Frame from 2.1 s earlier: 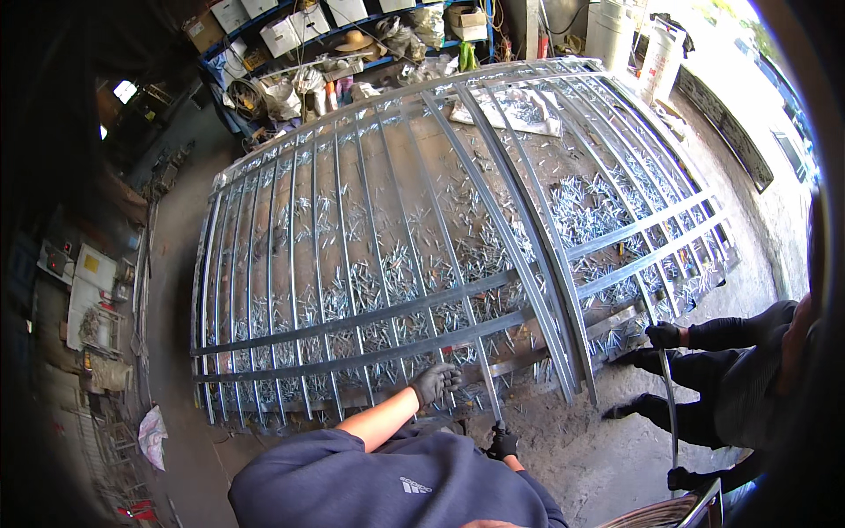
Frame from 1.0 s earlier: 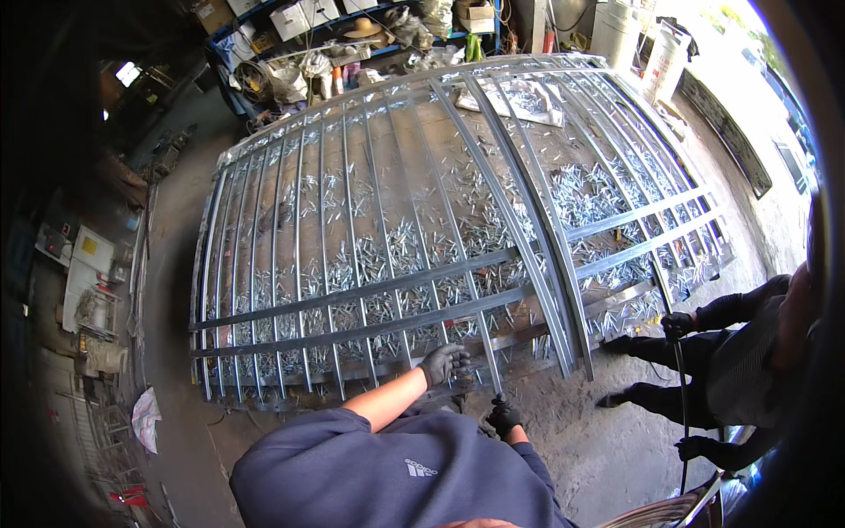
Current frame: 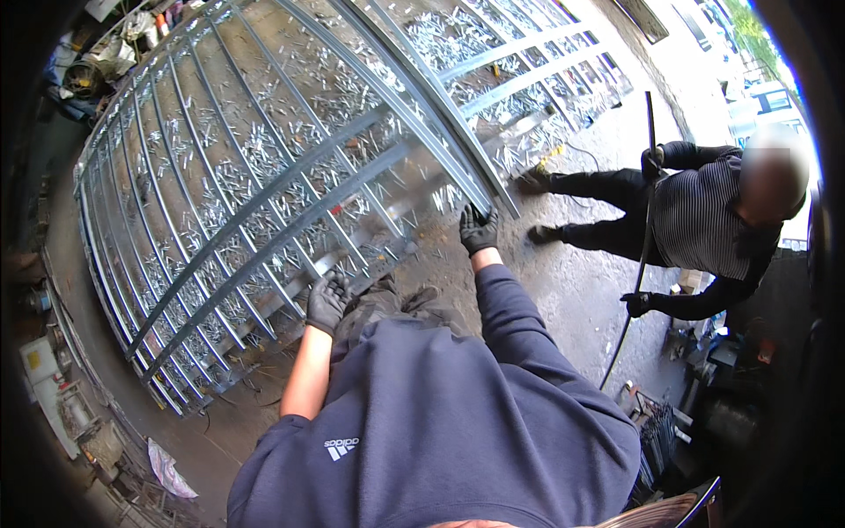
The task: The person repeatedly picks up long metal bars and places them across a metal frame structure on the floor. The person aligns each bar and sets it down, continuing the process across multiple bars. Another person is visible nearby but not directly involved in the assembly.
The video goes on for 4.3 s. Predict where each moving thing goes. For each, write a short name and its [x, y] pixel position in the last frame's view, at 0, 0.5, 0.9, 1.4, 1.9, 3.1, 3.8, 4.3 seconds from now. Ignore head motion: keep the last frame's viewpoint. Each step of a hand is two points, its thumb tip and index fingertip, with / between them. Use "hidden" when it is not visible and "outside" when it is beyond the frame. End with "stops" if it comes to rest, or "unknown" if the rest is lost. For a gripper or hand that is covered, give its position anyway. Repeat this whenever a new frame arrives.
long galvanized metal bar: [379, 87] [367, 107] [350, 111] [368, 139] [448, 245] [468, 284] [474, 293] [471, 279]
left hand: [325, 277]/[333, 275] [338, 273]/[347, 270] [377, 311]/[384, 309] [426, 302]/[432, 301] [450, 250]/[465, 257] [432, 219]/[437, 220] [429, 227]/[436, 229] [362, 275]/[367, 278]
right hand: [492, 209]/[482, 205] [472, 222]/[465, 227] [449, 225]/[454, 219] [472, 274]/[467, 271] [553, 385]/[552, 385] [544, 389]/[544, 391] [527, 368]/[525, 372] [516, 341]/[515, 348]

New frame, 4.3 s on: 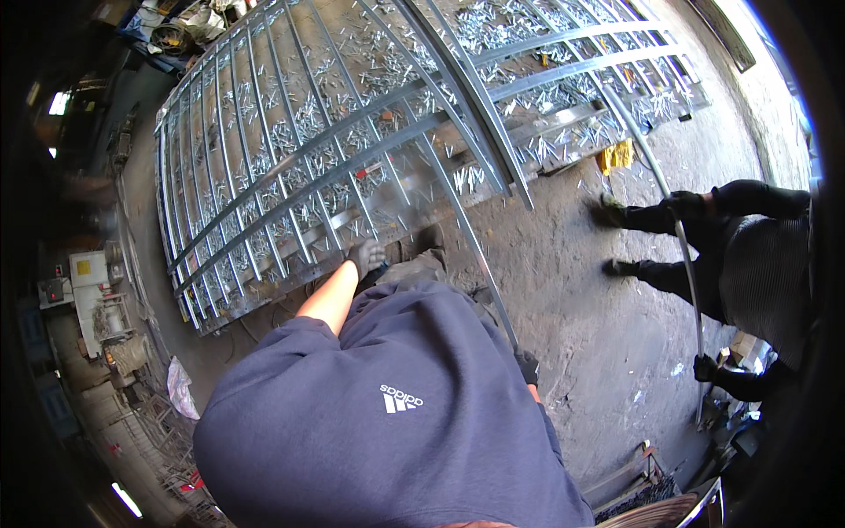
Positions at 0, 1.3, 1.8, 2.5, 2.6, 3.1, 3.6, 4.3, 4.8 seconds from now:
long galvanized metal bar: [486, 271] [415, 123] [399, 94] [398, 93] [398, 95] [396, 89] stops
long galvanized metal bar: [437, 92] [437, 92] [437, 92] [437, 92] [437, 92] [437, 92] [437, 92] [430, 96] [406, 86]
left hand: [376, 239]/[383, 244] [333, 247]/[338, 249] [352, 234]/[358, 237] [343, 232]/[347, 232] [341, 233]/[345, 234] [344, 225]/[347, 229] [356, 218]/[361, 222] [379, 227]/[384, 230] [406, 273]/[412, 275]
right hand: [515, 349]/[514, 357] [487, 277]/[486, 277] [462, 235]/[463, 239] [466, 226]/[463, 233] [467, 231]/[464, 236] [463, 213]/[459, 224] [474, 184]/[469, 187] [497, 190]/[498, 189] [487, 193]/[491, 182]

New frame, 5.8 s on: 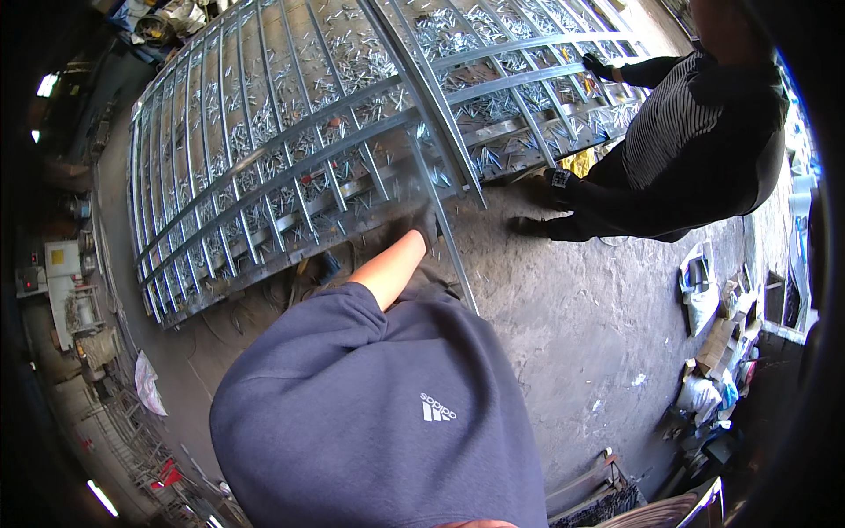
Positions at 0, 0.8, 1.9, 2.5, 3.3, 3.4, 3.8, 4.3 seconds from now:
long galvanized metal bar: [456, 257] [469, 290] [454, 249] [410, 146] [399, 115] [400, 117] [394, 107] [395, 118]
left hand: [432, 196]/[443, 204] [426, 190]/[431, 196] [378, 178]/[385, 182] [378, 179]/[384, 183] [362, 190]/[370, 196] [361, 189]/[368, 194] [359, 183]/[364, 187] [360, 180]/[366, 183]
right hand: [509, 418]/[511, 415] [502, 385]/[502, 393] [494, 359]/[491, 363] [452, 260]/[462, 249] [445, 226]/[441, 231] [446, 225]/[441, 231] [449, 229]/[443, 233] [430, 214]/[425, 204]

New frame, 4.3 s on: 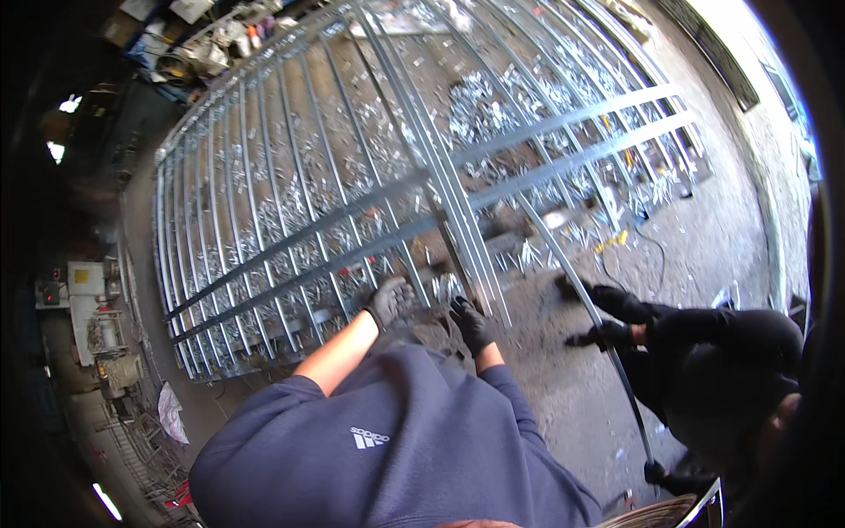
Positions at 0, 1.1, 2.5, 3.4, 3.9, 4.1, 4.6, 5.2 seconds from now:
long galvanized metal bar: [441, 148] [461, 186] [549, 332] [546, 397] [543, 405] [546, 406] [550, 381] [542, 360]
left hand: [399, 280]/[405, 283] [427, 320]/[435, 319] [536, 357]/[537, 355] [520, 317]/[526, 322] [513, 301]/[515, 304] [513, 307]/[519, 309] [404, 367]/[401, 373] [401, 337]/[401, 338]
right hand: [469, 311]/[464, 299] [507, 293]/[513, 278] [552, 391]/[536, 390] [559, 495]/[556, 499] [555, 505]/[551, 509] [553, 498]/[550, 503] [563, 456]/[558, 461] [562, 447]/[559, 454]

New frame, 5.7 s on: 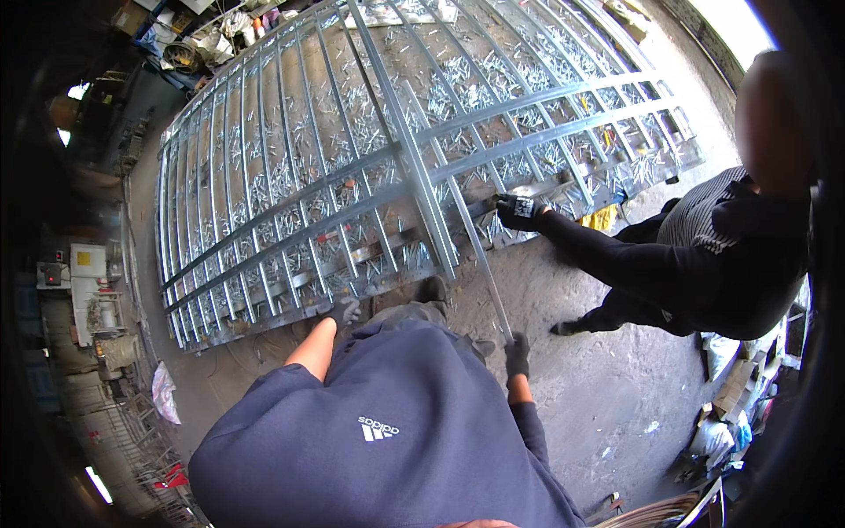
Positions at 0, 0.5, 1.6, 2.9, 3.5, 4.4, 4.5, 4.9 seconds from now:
long galvanized metal bar: [467, 224] [471, 223] [423, 124] [416, 102] hidden hidden hidden hidden
bunch of long metal bars: [405, 140] [405, 140] [405, 140] [394, 156] [480, 306] [431, 478] [431, 505] outside
left hand: [360, 300]/[362, 306] [355, 316]/[358, 320] [354, 322]/[351, 323] [437, 297]/[408, 289] [519, 453]/[511, 451] [544, 527]/[550, 526] outside/[556, 525] [556, 524]/[566, 517]
right hand: [511, 345]/[511, 341] [515, 388]/[526, 392] [492, 270]/[490, 283] [489, 253]/[484, 256] [449, 304]/[460, 316] [420, 501]/[414, 504] outside outside

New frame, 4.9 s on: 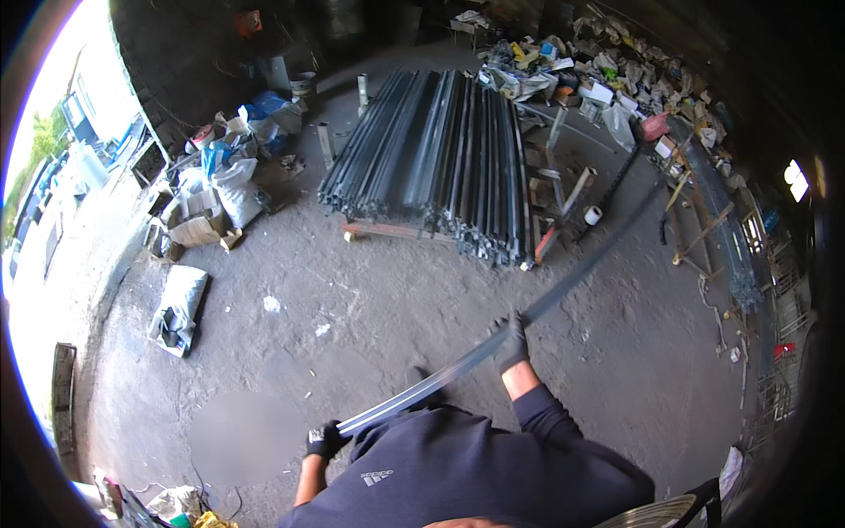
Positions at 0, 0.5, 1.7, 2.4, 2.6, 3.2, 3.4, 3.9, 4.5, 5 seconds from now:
bunch of long metal bars: [495, 343] [402, 215] hidden hidden hidden hidden hidden hidden hidden hidden
left hand: [352, 437]/[340, 427] [358, 396]/[342, 395] [414, 463]/[412, 453] [525, 482]/[518, 476] [525, 509]/[518, 501] outside outside unknown
right hand: [513, 312]/[505, 319] [388, 239]/[388, 239] [391, 293]/[386, 297] [350, 369]/[354, 363] [308, 437]/[311, 433] outside outside outside outside unknown

